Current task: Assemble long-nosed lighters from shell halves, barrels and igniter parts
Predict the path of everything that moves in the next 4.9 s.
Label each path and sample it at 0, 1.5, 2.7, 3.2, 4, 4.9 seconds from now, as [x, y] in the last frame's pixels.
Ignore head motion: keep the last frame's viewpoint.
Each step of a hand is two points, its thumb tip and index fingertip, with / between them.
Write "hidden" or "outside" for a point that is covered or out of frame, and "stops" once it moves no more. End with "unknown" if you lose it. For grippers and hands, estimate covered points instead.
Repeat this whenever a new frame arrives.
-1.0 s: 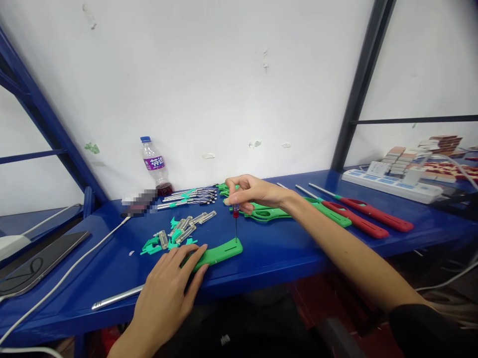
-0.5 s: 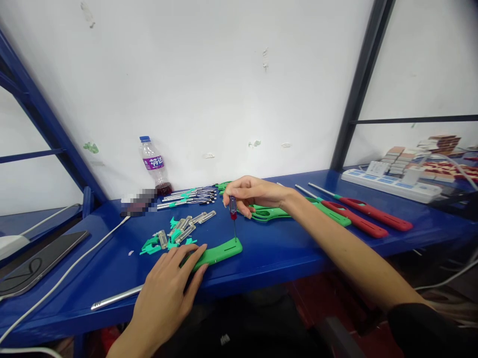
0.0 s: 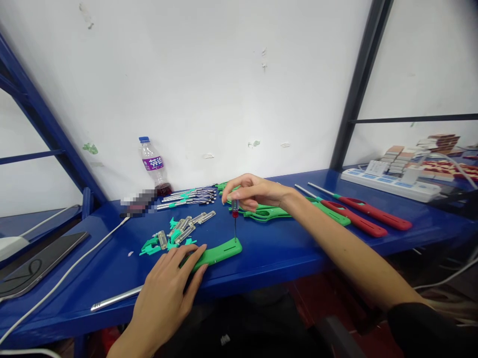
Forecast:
small red-handled screwdriver: [235, 216] [233, 216] [232, 218] [235, 215] [234, 217] [224, 201]
right hand: [229, 199]/[224, 203] [223, 203]/[232, 199] [228, 199]/[218, 209] [226, 200]/[241, 195] [231, 195]/[227, 206] [225, 195]/[231, 191]

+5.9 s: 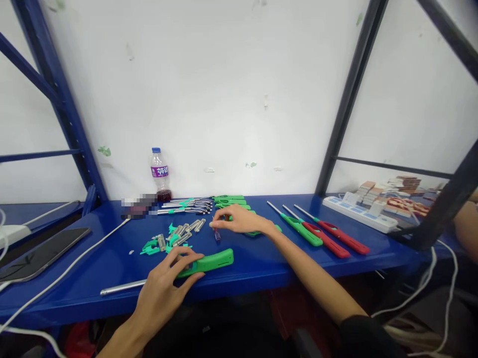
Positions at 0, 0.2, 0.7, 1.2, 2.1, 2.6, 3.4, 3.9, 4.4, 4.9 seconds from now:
green long-nosed lighter: [199, 265] [201, 267] [216, 269] [225, 258] [305, 237] [300, 236] [292, 230] [302, 241] stops
left hand: [200, 269]/[202, 258] [191, 269]/[205, 263] [199, 254]/[217, 246] [198, 263]/[213, 252] [209, 297]/[232, 277] [220, 297]/[232, 278] [217, 299]/[233, 278] [228, 259]/[227, 257] [230, 253]/[234, 245] [243, 258]/[229, 228]
right hand: [209, 229]/[213, 233] [213, 243]/[216, 254] [233, 278]/[228, 266] [260, 280]/[236, 246] [318, 259]/[308, 243] [310, 253]/[299, 239] [283, 239]/[280, 234] [259, 234]/[259, 223] [257, 235]/[258, 226] [256, 232]/[260, 206]

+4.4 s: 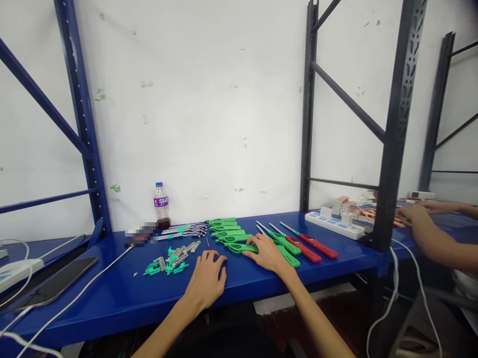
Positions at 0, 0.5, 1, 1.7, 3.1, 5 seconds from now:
left hand: [222, 266]/[227, 260] [234, 270]/[222, 245] stops
right hand: [246, 250]/[248, 242] [244, 246]/[246, 224] unknown

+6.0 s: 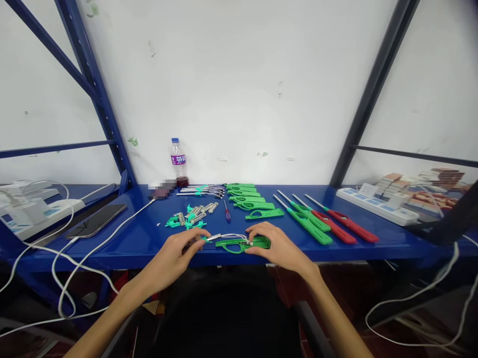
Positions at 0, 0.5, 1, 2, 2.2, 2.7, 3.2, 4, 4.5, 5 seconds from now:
left hand: [205, 239]/[211, 236] [205, 242]/[214, 240] [205, 246]/[214, 242] [203, 245]/[215, 243] [203, 242]/[213, 242] [206, 245]/[213, 245] [207, 245]/[213, 247] [205, 245]/[212, 248] [204, 245]/[211, 249] [207, 238]/[214, 242]
right hand: [245, 251]/[250, 246] [247, 251]/[250, 244] [246, 251]/[249, 243] [248, 246]/[248, 243] [248, 246]/[249, 244] [248, 242]/[248, 243] [249, 242]/[249, 243] [250, 241]/[249, 243] [249, 241]/[249, 244] [249, 234]/[248, 237]

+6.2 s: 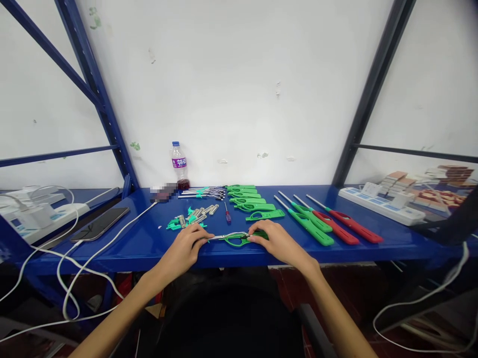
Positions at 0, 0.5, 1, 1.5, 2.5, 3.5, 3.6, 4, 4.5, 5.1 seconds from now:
teal and silver igniter part: hidden hidden [203, 218] [229, 233] [236, 234] [240, 235] [241, 235] [243, 235] stops
left hand: [206, 237]/[215, 239] [204, 222]/[203, 221] [204, 218]/[208, 219] [226, 229]/[232, 233] [228, 232]/[233, 230] [234, 234]/[236, 235] [236, 233]/[236, 235] [235, 234]/[239, 235] [237, 234]/[242, 234] [236, 231]/[244, 233]

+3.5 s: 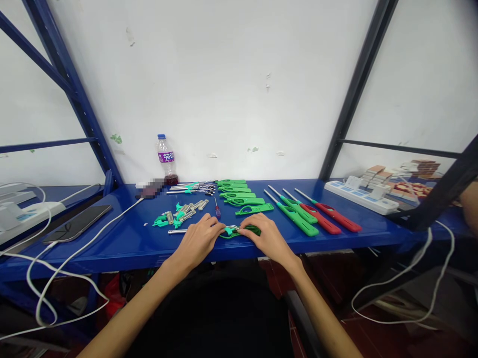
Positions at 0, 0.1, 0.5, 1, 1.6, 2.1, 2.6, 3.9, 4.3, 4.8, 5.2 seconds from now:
left hand: [223, 229]/[225, 230] [224, 228]/[225, 229] [224, 228]/[228, 229] [226, 229]/[231, 229] stops

